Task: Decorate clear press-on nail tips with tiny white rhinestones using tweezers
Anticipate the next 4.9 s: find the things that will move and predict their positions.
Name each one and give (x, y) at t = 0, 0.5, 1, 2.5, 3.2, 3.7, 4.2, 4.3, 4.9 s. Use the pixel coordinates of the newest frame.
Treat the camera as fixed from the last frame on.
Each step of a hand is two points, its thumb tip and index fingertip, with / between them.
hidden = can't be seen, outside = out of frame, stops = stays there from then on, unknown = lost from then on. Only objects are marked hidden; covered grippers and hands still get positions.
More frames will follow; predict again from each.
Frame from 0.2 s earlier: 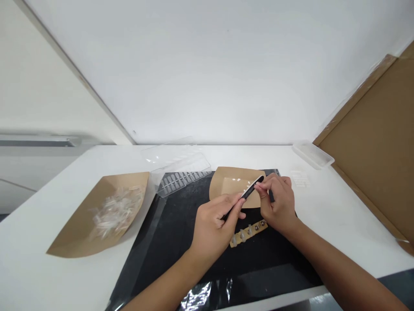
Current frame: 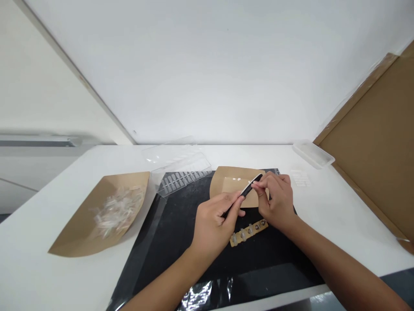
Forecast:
black nail file: (244, 194) (241, 193) (240, 192) (240, 192) (241, 190) (241, 190) (241, 190) (239, 192) (214, 176)
clear press-on nail tip: (253, 184) (247, 191) (250, 183) (254, 175) (249, 180) (247, 182) (251, 180) (250, 179) (254, 191)
left hand: (241, 200)/(248, 198) (240, 199)/(246, 198) (239, 198)/(245, 199) (239, 196)/(245, 199) (239, 196)/(244, 196) (239, 197)/(246, 199) (239, 197)/(245, 197) (239, 197)/(245, 198) (211, 183)/(211, 176)
right hand: (254, 186)/(258, 194) (251, 187)/(256, 196) (253, 184)/(257, 194) (255, 176)/(258, 186) (251, 181)/(254, 191) (250, 180)/(254, 190) (253, 178)/(258, 188) (253, 179)/(257, 188) (255, 191)/(261, 195)

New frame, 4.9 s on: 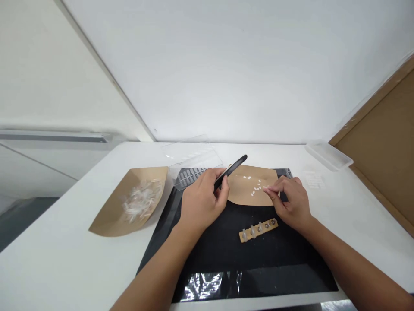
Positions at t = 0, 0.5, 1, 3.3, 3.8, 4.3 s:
black nail file: (228, 172) (207, 176) (208, 188) (208, 216) stops
clear press-on nail tip: (265, 189) (262, 191) (260, 193) (256, 202) stops
left hand: (224, 179)/(223, 172) (206, 179)/(204, 176) (207, 190)/(207, 190) unknown
right hand: (266, 189)/(271, 194) (264, 192)/(270, 196) (262, 194)/(268, 198) (260, 204)/(265, 208) stops

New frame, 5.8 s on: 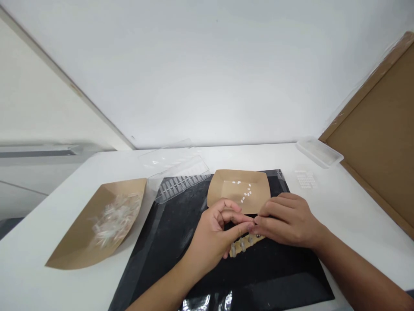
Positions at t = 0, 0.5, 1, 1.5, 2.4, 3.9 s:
clear press-on nail tip: (254, 223) (251, 221) (252, 223) (252, 225) hidden (259, 235)
left hand: (256, 221)/(238, 213) (255, 222)/(239, 215) (247, 222)/(248, 226) (247, 225)/(247, 233) (258, 247)/(266, 243) (222, 213)/(243, 208)
right hand: (256, 222)/(262, 225) (252, 230)/(256, 222) (260, 245)/(263, 228) (258, 247)/(261, 230) (261, 251)/(258, 222) (277, 192)/(275, 170)

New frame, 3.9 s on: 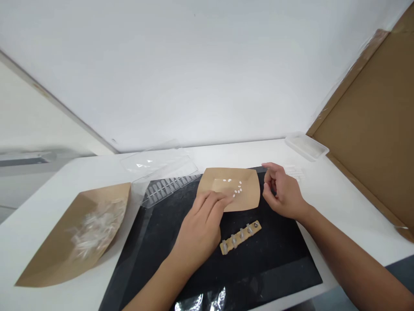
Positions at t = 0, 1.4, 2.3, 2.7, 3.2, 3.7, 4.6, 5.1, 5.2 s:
left hand: (211, 211)/(232, 205) (252, 232)/(247, 231) (252, 231)/(245, 226) (229, 208)/(229, 219) (206, 213)/(231, 196) (215, 221)/(223, 234) (218, 223)/(226, 235) stops
right hand: (266, 187)/(263, 166) (257, 224)/(254, 227) (257, 228)/(252, 224) (253, 240)/(249, 225) (275, 169)/(274, 176) (280, 166)/(283, 170) (290, 178)/(290, 178) (288, 186)/(289, 186) (288, 185)/(288, 187)

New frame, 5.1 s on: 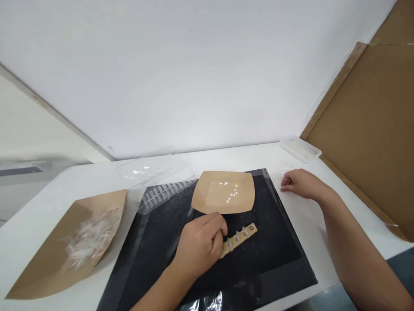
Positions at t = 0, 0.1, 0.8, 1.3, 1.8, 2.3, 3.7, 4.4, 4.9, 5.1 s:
black nail file: hidden hidden hidden hidden hidden (185, 232) (232, 189) (231, 189) (236, 191) (232, 190)
clear press-on nail tip: (281, 188) (281, 188) (248, 208) (239, 220) (247, 199) (249, 195) (243, 197) (233, 188) (237, 185) (242, 185)
left hand: (214, 227)/(223, 238) (214, 227)/(223, 238) (228, 219)/(234, 212) (235, 222)/(239, 223) (209, 212)/(210, 203) (180, 240)/(171, 230) (223, 201)/(226, 196) (227, 200)/(229, 198) (229, 204)/(231, 197) (227, 203)/(232, 196)
right hand: (283, 188)/(284, 189) (283, 188)/(283, 190) (246, 211)/(250, 207) (238, 227)/(244, 223) (247, 199)/(253, 202) (250, 194)/(256, 198) (245, 197)/(248, 201) (236, 189)/(240, 197) (240, 183)/(244, 193) (245, 183)/(248, 192)

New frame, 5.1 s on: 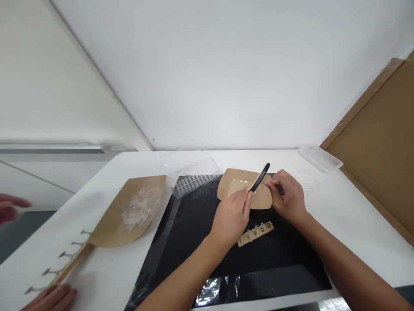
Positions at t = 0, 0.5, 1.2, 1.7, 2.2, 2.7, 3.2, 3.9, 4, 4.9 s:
clear press-on nail tip: (265, 182) (264, 183) (264, 183) (256, 189) (256, 183) (255, 183) (255, 187) (254, 185) (253, 190) (251, 191)
right hand: (268, 181)/(271, 189) (267, 183)/(269, 190) (267, 183)/(270, 189) (259, 184)/(264, 192) (258, 182)/(262, 190) (256, 181)/(262, 190) stops

